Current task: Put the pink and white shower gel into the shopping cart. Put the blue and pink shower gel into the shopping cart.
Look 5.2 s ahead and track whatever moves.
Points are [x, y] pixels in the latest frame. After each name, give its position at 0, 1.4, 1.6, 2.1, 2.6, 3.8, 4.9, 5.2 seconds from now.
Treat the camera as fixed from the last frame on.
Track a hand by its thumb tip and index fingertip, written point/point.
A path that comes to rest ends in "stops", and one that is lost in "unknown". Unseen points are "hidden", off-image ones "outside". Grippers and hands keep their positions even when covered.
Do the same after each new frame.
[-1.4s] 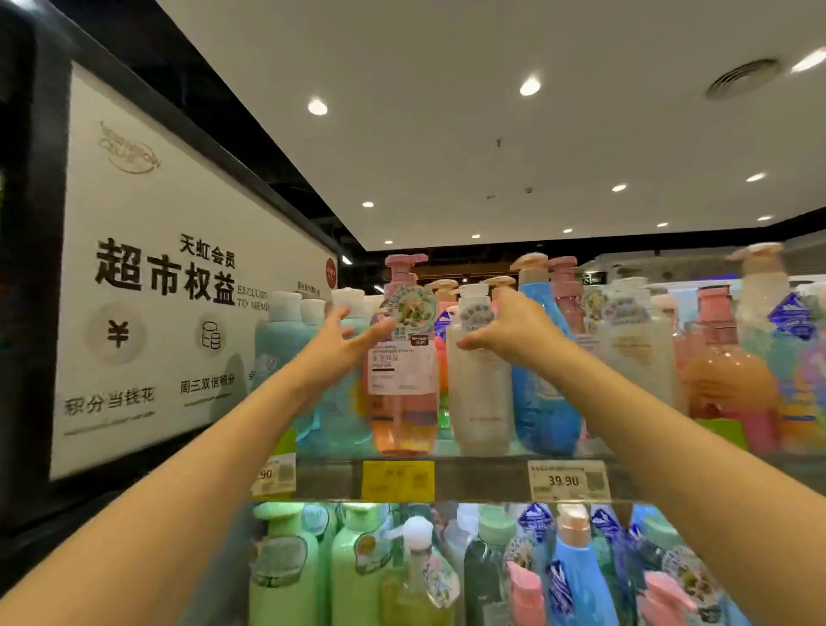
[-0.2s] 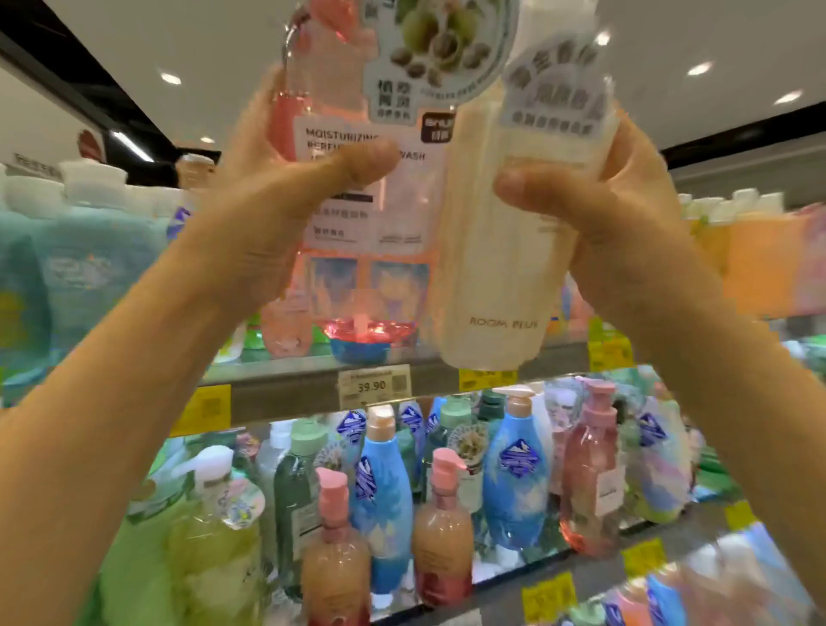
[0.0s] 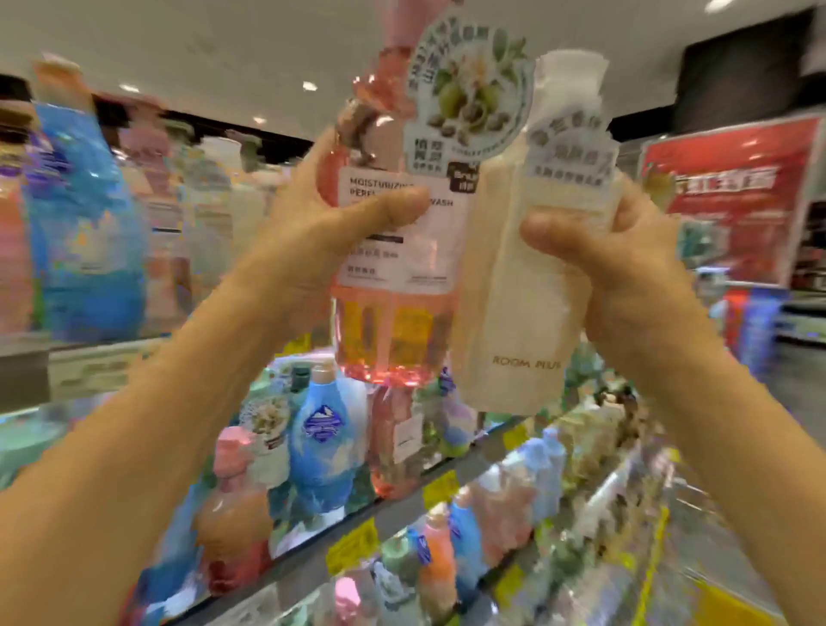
large pink pump bottle with white label: [403, 219] outside outside outside outside stops
white Room Plus bottle: [536, 245] outside outside outside outside stops
blue pump bottle: [84, 219] [84, 219] [84, 219] [84, 219] [84, 219] [84, 219] [86, 204] [176, 149]
left hand: [415, 211]/[399, 159] outside outside outside [698, 545]/[691, 549] outside [14, 216]/outside [64, 132]/[0, 44]
right hand: [514, 241]/[528, 187] outside outside outside [743, 566]/[737, 575] [76, 373]/[65, 379] outside/[88, 176] [81, 140]/[166, 117]

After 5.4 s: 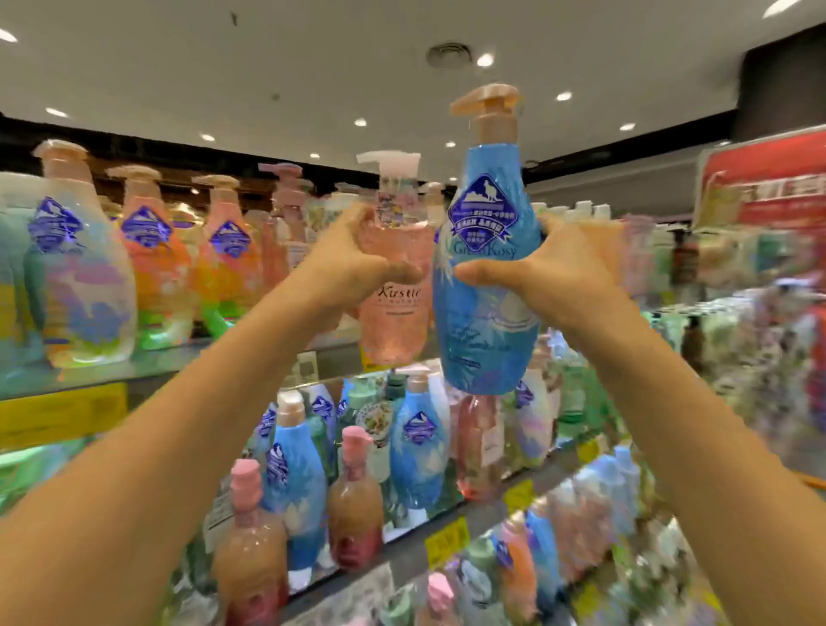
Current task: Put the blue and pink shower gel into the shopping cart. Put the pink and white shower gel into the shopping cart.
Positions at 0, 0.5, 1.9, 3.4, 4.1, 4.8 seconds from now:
pink Kustie bottle with white pump: [395, 271] outside outside hidden hidden hidden
blue pump bottle: [488, 265] outside outside hidden hidden hidden
white pastel-patterned pump bottle: [80, 265] [80, 265] [80, 265] [80, 265] [80, 265] [125, 268]
left hand: [422, 269]/[394, 215] outside outside [462, 367]/[463, 373] [137, 268]/[73, 228] [174, 240]/[95, 207]
right hand: [448, 278]/[473, 246] outside outside [528, 376]/[531, 382] [281, 276]/[283, 271] [304, 247]/[375, 222]

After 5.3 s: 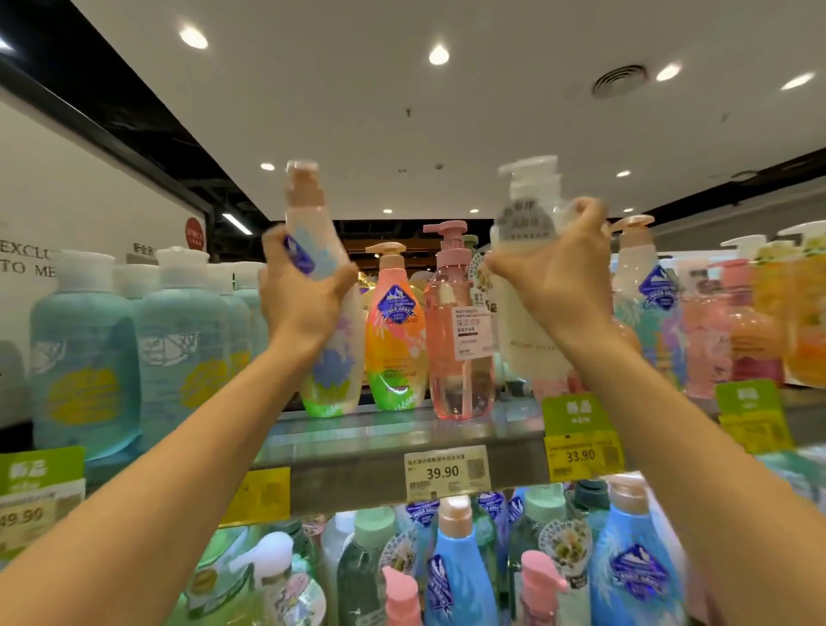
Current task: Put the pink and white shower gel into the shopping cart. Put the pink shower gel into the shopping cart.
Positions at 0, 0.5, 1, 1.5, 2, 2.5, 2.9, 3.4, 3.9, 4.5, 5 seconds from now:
white pastel-patterned pump bottle: [323, 284] [815, 330] hidden hidden hidden hidden hidden hidden hidden hidden hidden
white Room Plus bottle: [536, 278] outside hidden hidden hidden hidden hidden hidden hidden hidden hidden
large pink pump bottle with white label: [460, 329] [460, 329] [460, 329] [460, 329] [460, 329] [460, 329] [460, 329] [460, 329] [460, 329] [457, 328] [469, 310]
round orange-pink pump bottle: [625, 342] [625, 342] [625, 342] [625, 342] [625, 342] [625, 342] [625, 342] [625, 342] [625, 342] [595, 345] [615, 314]
left hand: [357, 267]/[304, 238] outside/[774, 241] unknown
right hand: [484, 256]/[558, 206] outside unknown

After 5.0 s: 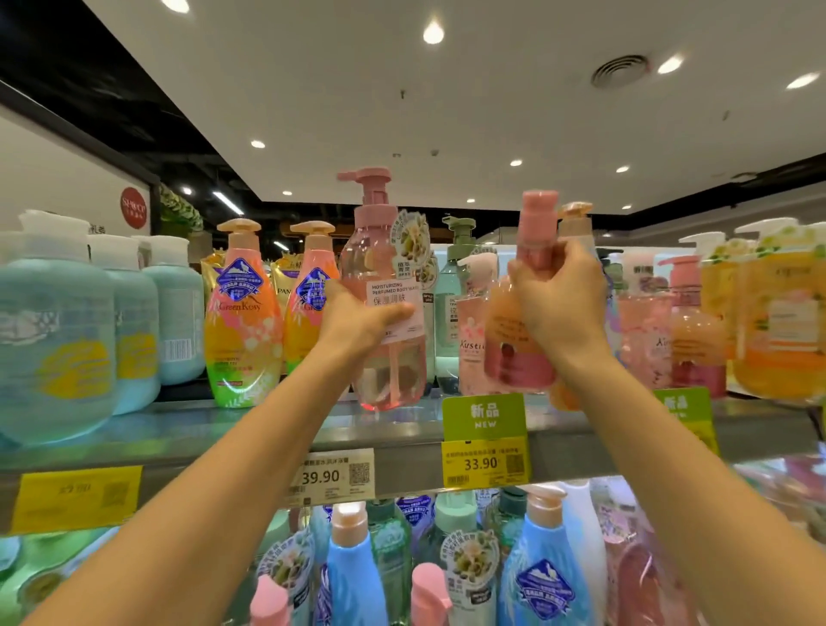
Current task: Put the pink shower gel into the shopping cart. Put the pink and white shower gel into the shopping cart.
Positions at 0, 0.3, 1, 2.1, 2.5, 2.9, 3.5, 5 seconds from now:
large pink pump bottle with white label: [383, 299] [471, 205] hidden hidden hidden hidden hidden hidden
round orange-pink pump bottle: [527, 310] [644, 279] hidden hidden hidden hidden hidden hidden
pink Kustie bottle with white pump: [475, 329] hidden hidden hidden hidden hidden hidden [500, 336]
left hand: [409, 312]/[371, 289] [507, 234]/[453, 194] unknown
right hand: [513, 256]/[524, 248] [611, 206]/[629, 191] unknown

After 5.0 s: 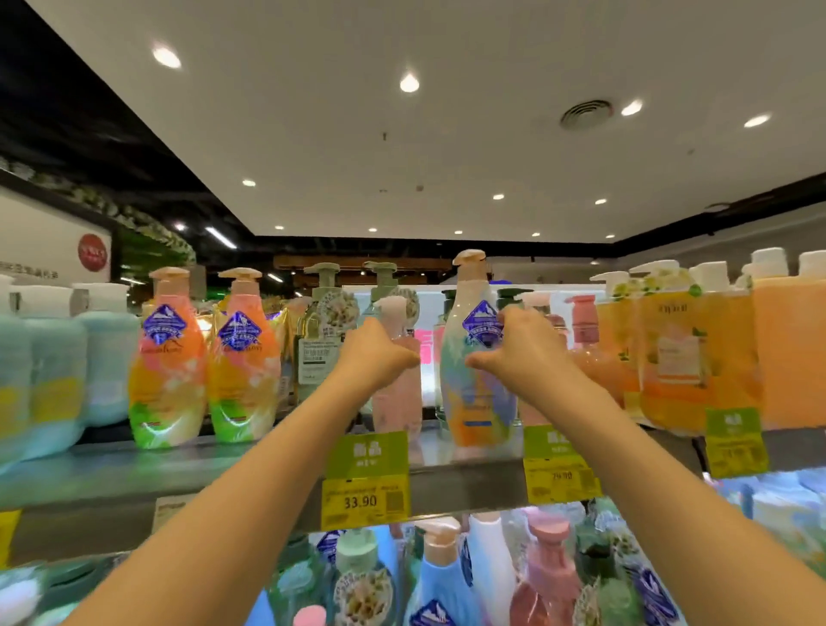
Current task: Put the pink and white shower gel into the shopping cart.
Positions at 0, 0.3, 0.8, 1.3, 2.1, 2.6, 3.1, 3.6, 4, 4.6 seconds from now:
pink Kustie bottle with white pump: [396, 374] [395, 374] [399, 340] [553, 335] hidden hidden hidden hidden hidden hidden
white pastel-patterned pump bottle: [476, 355] [477, 356] [485, 339] [710, 307] hidden hidden hidden hidden hidden hidden
left hand: [415, 358]/[390, 337] [417, 370]/[380, 349] [427, 349]/[398, 324] [605, 355]/[537, 302] unknown
right hand: [467, 359]/[496, 332] [438, 351]/[471, 333] [451, 332]/[493, 312] [637, 314]/[728, 262] unknown

